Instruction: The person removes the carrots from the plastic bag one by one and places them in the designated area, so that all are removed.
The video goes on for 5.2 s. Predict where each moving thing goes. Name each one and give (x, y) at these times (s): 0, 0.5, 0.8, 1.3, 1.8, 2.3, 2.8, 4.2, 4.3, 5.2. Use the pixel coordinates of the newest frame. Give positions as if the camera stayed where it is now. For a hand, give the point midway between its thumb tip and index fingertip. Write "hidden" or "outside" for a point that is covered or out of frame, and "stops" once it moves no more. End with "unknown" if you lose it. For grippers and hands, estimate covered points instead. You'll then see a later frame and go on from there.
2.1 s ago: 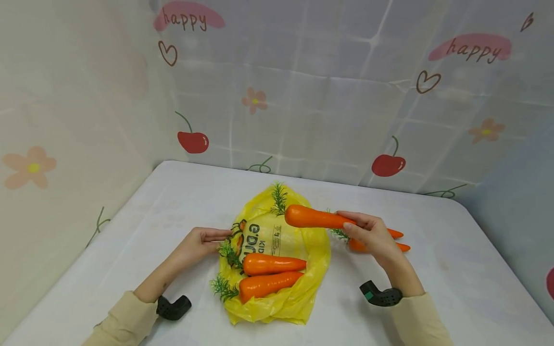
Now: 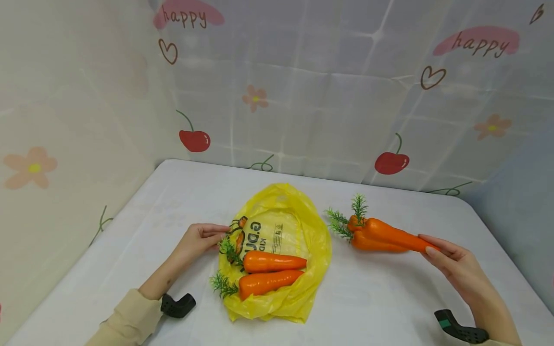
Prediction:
orange carrot with green top: (394, 235) (402, 248) (394, 251) (382, 259) stops
right hand: (423, 244) (432, 253) (422, 255) (407, 259) (405, 260) (404, 260) (410, 259) (445, 251) (448, 247) (380, 215)

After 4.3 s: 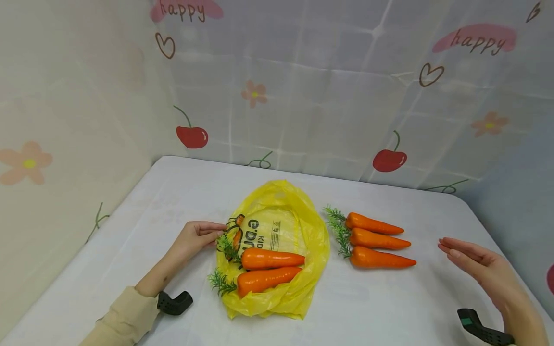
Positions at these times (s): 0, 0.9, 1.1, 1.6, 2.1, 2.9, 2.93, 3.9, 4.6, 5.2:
right hand: (445, 244) (379, 211) (348, 212) (312, 221) (295, 235) (290, 253) (290, 253) (290, 255) (295, 248) (300, 240)

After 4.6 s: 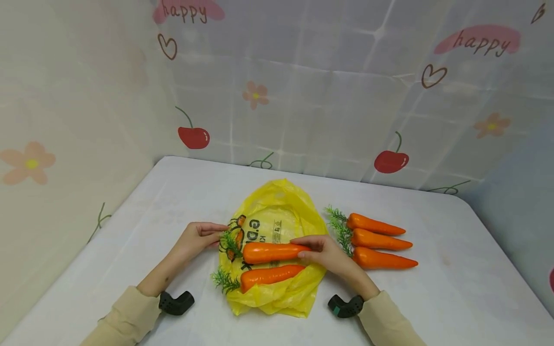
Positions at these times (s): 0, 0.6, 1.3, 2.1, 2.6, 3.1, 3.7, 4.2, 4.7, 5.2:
orange carrot with green top: (274, 253) (276, 249) (284, 241) (289, 235) (297, 230) (304, 227) (312, 223) (322, 219) (333, 222) (355, 237)
right hand: (296, 249) (301, 240) (310, 234) (317, 230) (326, 227) (332, 225) (341, 223) (350, 219) (360, 222) (385, 237)

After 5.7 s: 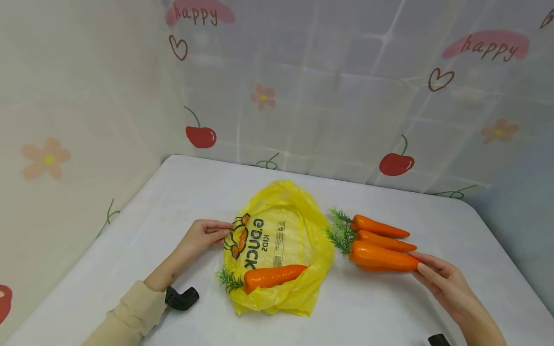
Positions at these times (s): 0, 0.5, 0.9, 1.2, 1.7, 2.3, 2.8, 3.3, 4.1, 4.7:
orange carrot with green top: (383, 259) (392, 265) (393, 275) (392, 277) (391, 281) stops
right hand: (417, 260) (426, 266) (427, 275) (425, 278) (424, 280) (418, 280) (418, 280) (416, 282) (416, 282) (423, 279)

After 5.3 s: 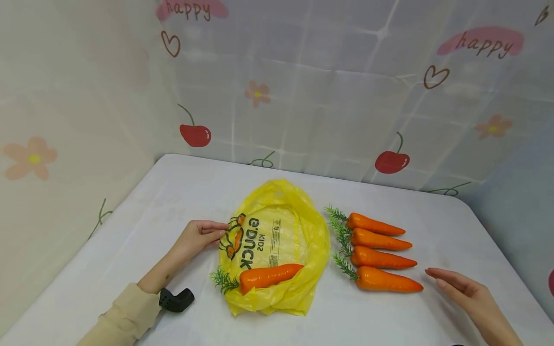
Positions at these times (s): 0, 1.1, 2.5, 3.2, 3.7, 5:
right hand: (433, 273) (437, 228) (311, 230) (294, 247) (290, 261) (287, 268)

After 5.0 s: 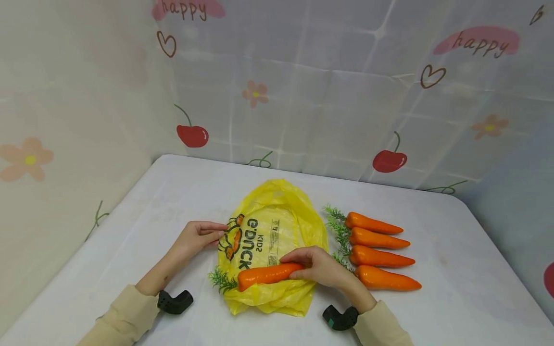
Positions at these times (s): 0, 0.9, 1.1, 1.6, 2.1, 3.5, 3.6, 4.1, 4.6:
orange carrot with green top: (267, 275) (268, 273) (267, 271) (268, 269) (270, 266) (277, 256) (278, 255) (283, 251) (313, 243)
right hand: (286, 268) (286, 267) (286, 265) (288, 261) (290, 258) (299, 248) (300, 247) (306, 243) (338, 238)

